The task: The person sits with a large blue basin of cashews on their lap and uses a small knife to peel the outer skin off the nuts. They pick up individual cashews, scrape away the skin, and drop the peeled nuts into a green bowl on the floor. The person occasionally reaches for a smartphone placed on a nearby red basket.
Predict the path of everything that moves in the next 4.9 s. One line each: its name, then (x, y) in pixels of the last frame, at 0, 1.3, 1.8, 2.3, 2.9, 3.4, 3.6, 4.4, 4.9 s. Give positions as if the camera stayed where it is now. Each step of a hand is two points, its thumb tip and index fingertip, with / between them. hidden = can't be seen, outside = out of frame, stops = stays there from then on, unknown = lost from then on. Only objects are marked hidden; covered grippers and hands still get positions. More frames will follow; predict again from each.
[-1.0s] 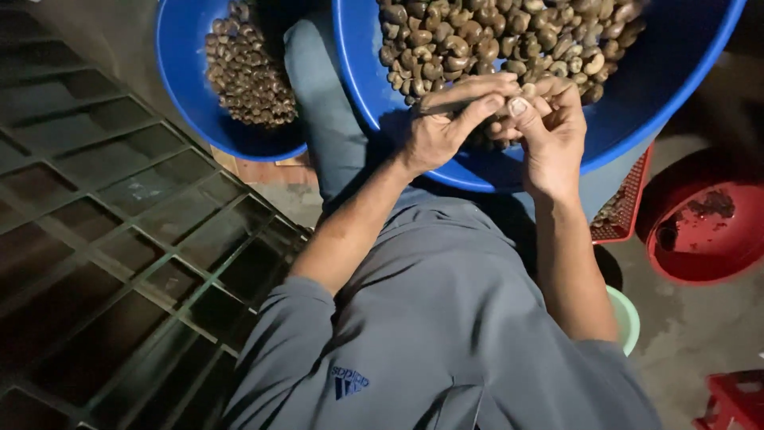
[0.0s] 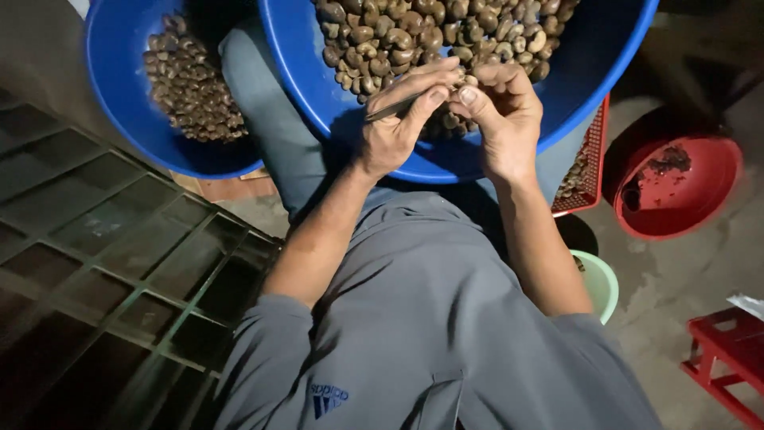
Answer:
pale cashew nut: (466, 81) (462, 81) (461, 88) (490, 94) hidden hidden hidden hidden hidden
brown cashew nut: hidden hidden hidden hidden hidden hidden hidden (467, 76) (454, 89)
left hand: (441, 94)/(453, 77) (450, 106)/(460, 90) (452, 105)/(463, 93) (433, 83)/(441, 67) (430, 82)/(439, 66) (439, 87)/(445, 71) (433, 92)/(440, 77) (426, 88)/(434, 69) (441, 106)/(452, 93)
right hand: (467, 94)/(480, 75) (461, 100)/(474, 73) (453, 104)/(471, 77) (490, 108)/(505, 79) (568, 257)/(574, 256) (611, 189)/(626, 177) (595, 95)/(603, 64) (462, 87)/(459, 64) (451, 107)/(444, 78)

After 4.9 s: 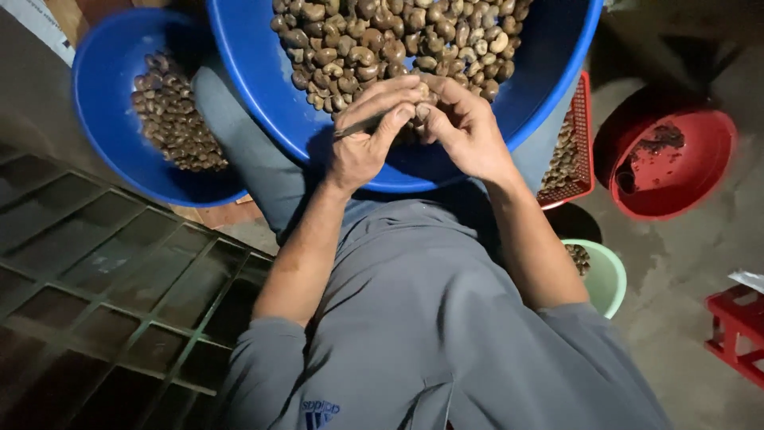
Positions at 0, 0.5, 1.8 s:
right hand: (421, 111)/(412, 83) (421, 108)/(421, 97) (430, 113)/(423, 90)

